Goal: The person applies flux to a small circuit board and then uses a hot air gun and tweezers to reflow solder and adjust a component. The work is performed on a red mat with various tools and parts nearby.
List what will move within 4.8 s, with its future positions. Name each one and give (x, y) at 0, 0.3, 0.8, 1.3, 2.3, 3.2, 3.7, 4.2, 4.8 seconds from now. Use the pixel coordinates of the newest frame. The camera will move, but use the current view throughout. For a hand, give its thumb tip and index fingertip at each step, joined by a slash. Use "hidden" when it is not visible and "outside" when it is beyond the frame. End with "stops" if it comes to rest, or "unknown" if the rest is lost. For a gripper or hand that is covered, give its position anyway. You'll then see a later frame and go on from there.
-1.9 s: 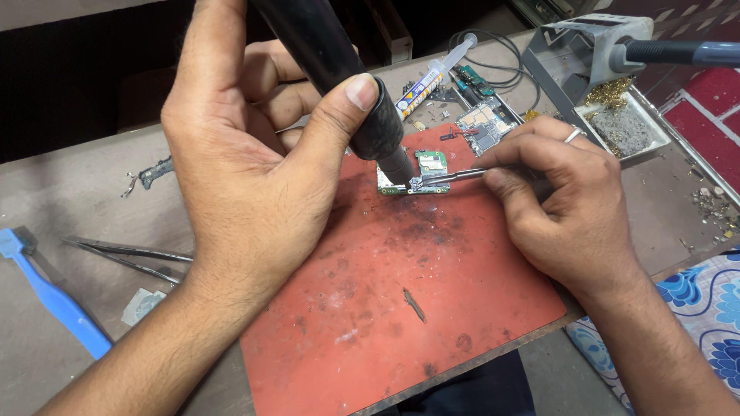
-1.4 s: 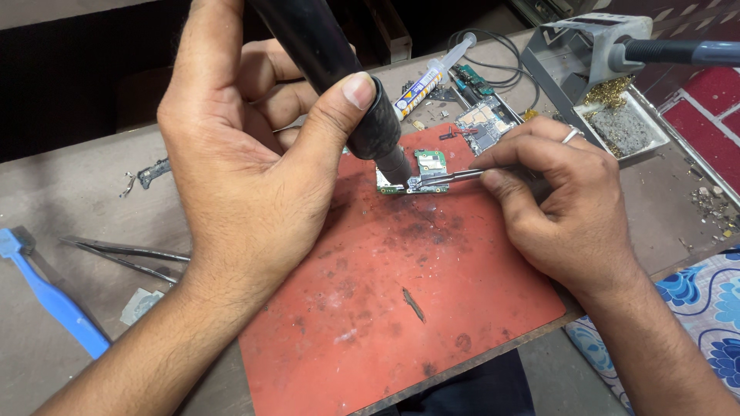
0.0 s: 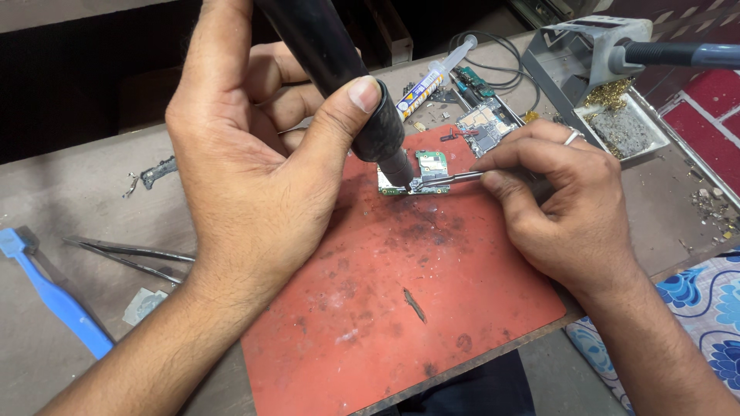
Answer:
silver curved-tip tweezers: (473, 176) (473, 176) (473, 176) (473, 176) (473, 177) (473, 176) (473, 176) (474, 177) (496, 152)
right hand: (497, 177)/(483, 169) (495, 176)/(483, 167) (495, 177)/(483, 168) (497, 177)/(483, 167) (495, 177)/(482, 168) (497, 177)/(483, 168) (496, 178)/(482, 169) (497, 177)/(483, 168) (520, 155)/(512, 146)

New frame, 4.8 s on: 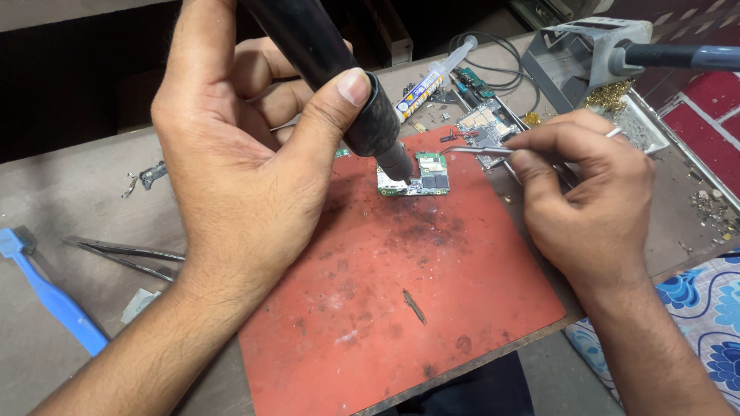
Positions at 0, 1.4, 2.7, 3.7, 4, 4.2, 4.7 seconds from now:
black hot air gun: (327, 65) (336, 70) (344, 74) (347, 75) (343, 72) stops
silver curved-tip tweezers: (497, 151) (492, 158) (477, 173) stops
left hand: (351, 76)/outside (357, 75)/outside (365, 84)/outside (363, 89)/outside (363, 86)/outside stops
right hand: (521, 155)/(513, 146) (518, 156)/(511, 148) (502, 170)/(491, 162) stops

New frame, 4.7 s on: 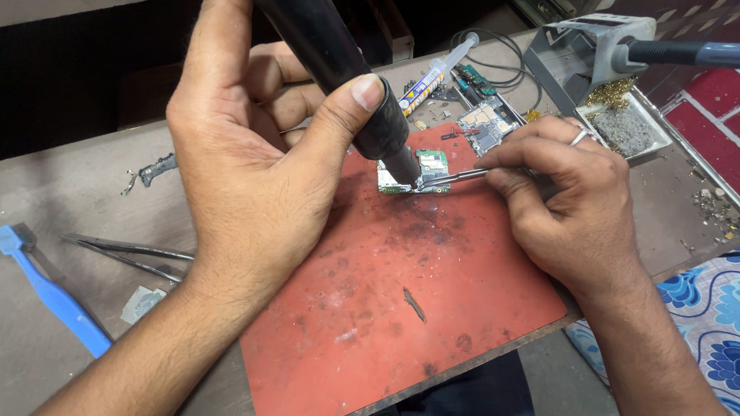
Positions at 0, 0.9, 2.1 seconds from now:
silver curved-tip tweezers: (476, 173) (498, 151) (491, 156)
right hand: (500, 173)/(490, 164) (525, 151)/(517, 143) (515, 156)/(509, 148)

